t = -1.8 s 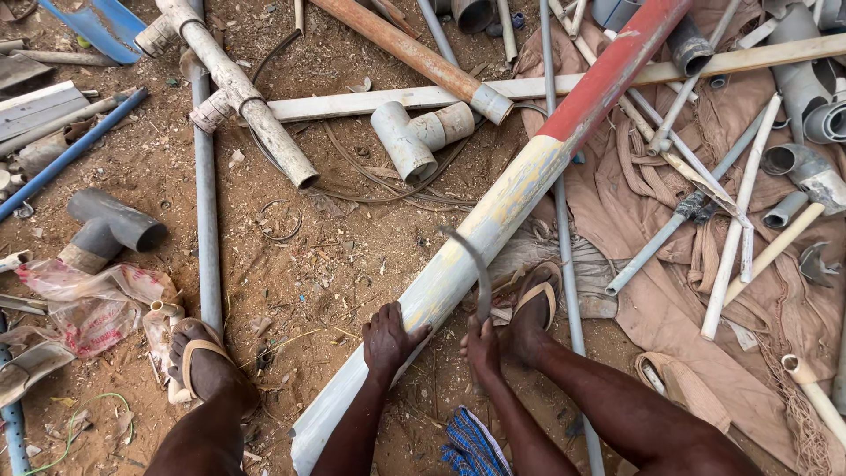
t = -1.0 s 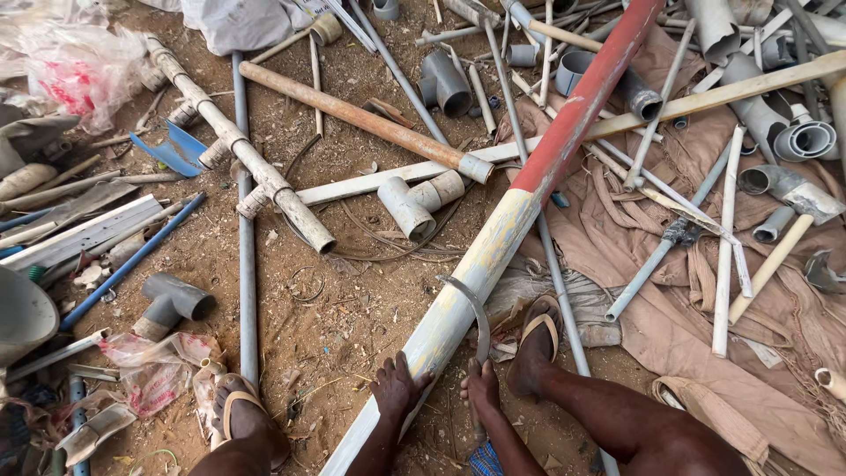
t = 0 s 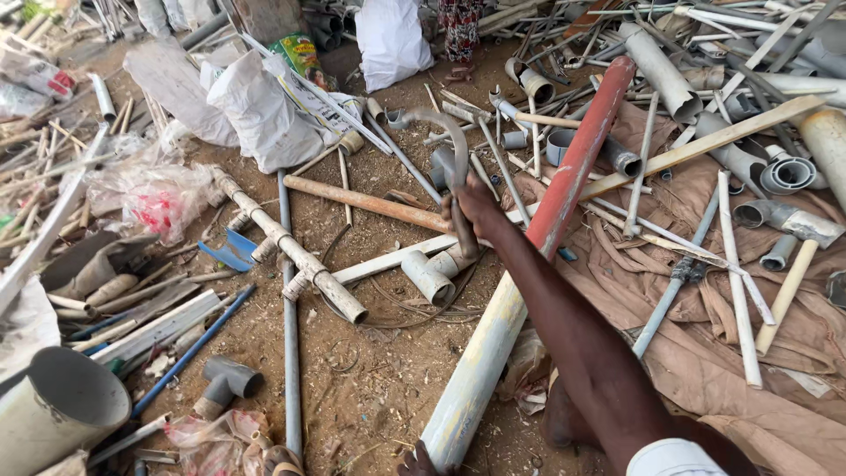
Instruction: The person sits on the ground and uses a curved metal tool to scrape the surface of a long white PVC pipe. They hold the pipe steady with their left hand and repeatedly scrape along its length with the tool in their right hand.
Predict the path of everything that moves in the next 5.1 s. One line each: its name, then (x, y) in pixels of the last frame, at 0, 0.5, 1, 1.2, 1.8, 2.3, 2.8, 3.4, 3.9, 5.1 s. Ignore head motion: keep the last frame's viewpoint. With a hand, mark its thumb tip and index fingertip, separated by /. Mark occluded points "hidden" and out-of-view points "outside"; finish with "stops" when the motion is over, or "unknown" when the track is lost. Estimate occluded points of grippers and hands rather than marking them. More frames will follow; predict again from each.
curved metal sickle: (460, 148) (454, 76) (499, 168) (517, 205) (571, 274) (566, 279) (570, 279) (561, 149) (709, 192) (575, 261)
long white PVC pipe with red end: (509, 301) (513, 287) (519, 298) (518, 301) (516, 294) (513, 297) (520, 301) (522, 304) (530, 298) (521, 293)
left hand: (453, 458)/(415, 425) (456, 463)/(414, 429) outside/(417, 446) outside/(415, 445) outside/(411, 442) outside/(408, 442) outside/(411, 448) outside/(412, 448) outside/(420, 444) (450, 475)/(412, 440)
right hand: (455, 187)/(453, 188) (446, 120)/(443, 111) unknown

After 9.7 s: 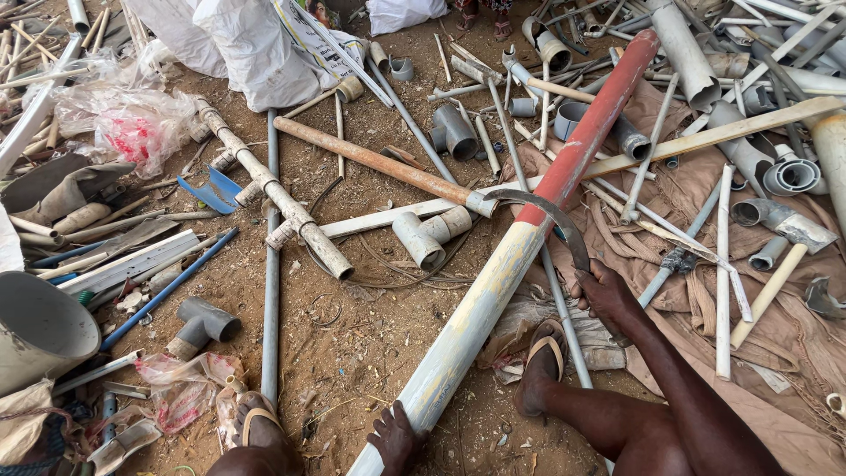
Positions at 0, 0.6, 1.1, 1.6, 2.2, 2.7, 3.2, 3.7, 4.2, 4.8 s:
curved metal sickle: (571, 233) (570, 232) (573, 234) (570, 241) (572, 243) (573, 245) (574, 245) (562, 272) (569, 261) (572, 246)
long white PVC pipe with red end: (506, 263) (505, 261) (508, 261) (505, 267) (504, 266) (505, 267) (505, 267) (498, 287) (505, 279) (503, 264)
left hand: (428, 433)/(393, 400) (427, 430)/(391, 397) (425, 427)/(391, 393) (421, 437)/(385, 401) (418, 435)/(380, 399) (418, 434)/(380, 399) (416, 432)/(379, 396) (422, 423)/(385, 387) (421, 425)/(385, 384) (413, 431)/(377, 390)
right hand: (578, 274)/(575, 277) (577, 274)/(575, 277) (577, 275)/(575, 281) (574, 278)/(571, 284) (578, 281)/(574, 287) (577, 281)/(573, 285) (578, 283)/(575, 289) (573, 297)/(573, 279) (577, 285)/(571, 287) (578, 284)/(574, 288)

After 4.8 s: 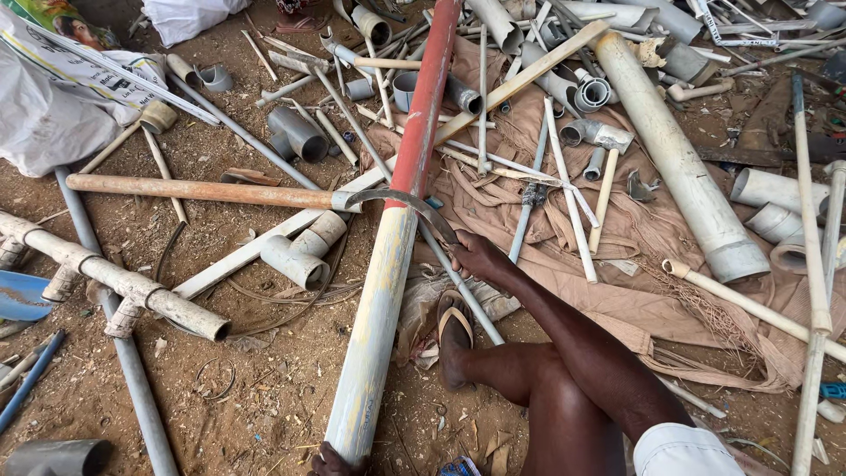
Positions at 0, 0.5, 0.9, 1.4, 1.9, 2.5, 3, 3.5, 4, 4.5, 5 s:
curved metal sickle: (434, 217) (433, 216) (431, 214) (438, 210) (437, 208) (438, 211) (437, 212) (434, 209) (411, 123) (407, 160) (409, 179)
left hand: (367, 451)/(315, 432) (367, 453)/(317, 434) (369, 455)/(318, 436) (374, 452)/(326, 438) (373, 449)/(327, 435) stops
right hand: (451, 250)/(451, 254) (455, 251)/(451, 253) (453, 248)/(448, 249) (458, 244)/(457, 246) (456, 240)/(455, 243) (458, 242)/(457, 246) (457, 243)/(457, 246) (457, 243)/(457, 247) (421, 202)/(414, 199) (421, 217)/(418, 218) (421, 228)/(413, 220)

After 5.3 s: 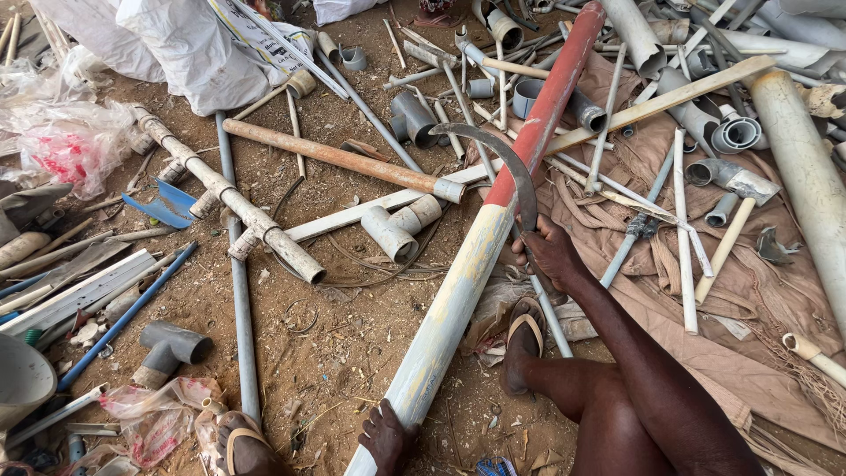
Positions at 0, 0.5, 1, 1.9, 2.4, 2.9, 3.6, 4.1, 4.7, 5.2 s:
curved metal sickle: (524, 184) (521, 190) (532, 166) (529, 202) (467, 257) (445, 298) (458, 304) (462, 298) (453, 308) (462, 303)
long white PVC pipe with red end: (478, 250) (481, 252) (480, 256) (472, 246) (466, 232) (461, 241) (470, 250) (470, 252) (472, 249) (483, 245)
left hand: (418, 428)/(380, 400) (420, 428)/(382, 399) (421, 429)/(382, 400) (417, 416)/(385, 392) (413, 409)/(377, 385) stops
right hand: (524, 235)/(517, 226) (522, 244)/(519, 239) (527, 228)/(521, 224) (549, 245)/(546, 244) (490, 285)/(484, 276) (459, 328)/(460, 331) (471, 332)/(475, 334) (472, 327)/(478, 331) (465, 334)/(472, 331) (474, 336)/(477, 338)

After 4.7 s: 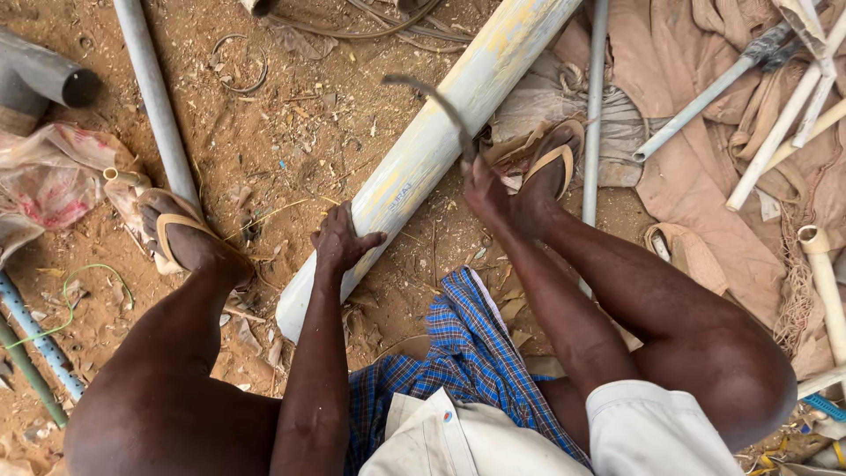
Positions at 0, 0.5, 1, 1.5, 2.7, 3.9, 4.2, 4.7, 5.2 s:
curved metal sickle: (457, 122) (472, 118) (464, 130) (447, 156) (422, 169) (444, 149) (415, 184) (405, 195) (403, 183)
long white PVC pipe with red end: (510, 40) (526, 37) (513, 33) (502, 37) (500, 28) (508, 27) (508, 25) (503, 20) (502, 7)
left hand: (389, 238)/(349, 197) (387, 238)/(349, 198) (379, 240)/(342, 206) (377, 239)/(338, 206) (370, 243)/(331, 210) (371, 244)/(329, 209) (374, 244)/(331, 210) (373, 245)/(328, 213) (370, 235)/(322, 204)
right hand: (468, 160)/(474, 154) (477, 164)/(478, 164) (465, 175)/(466, 172) (449, 192)/(454, 191) (430, 199)/(433, 203) (443, 191)/(447, 187) (424, 217)/(429, 213) (414, 221)/(422, 206) (409, 212)/(411, 211)

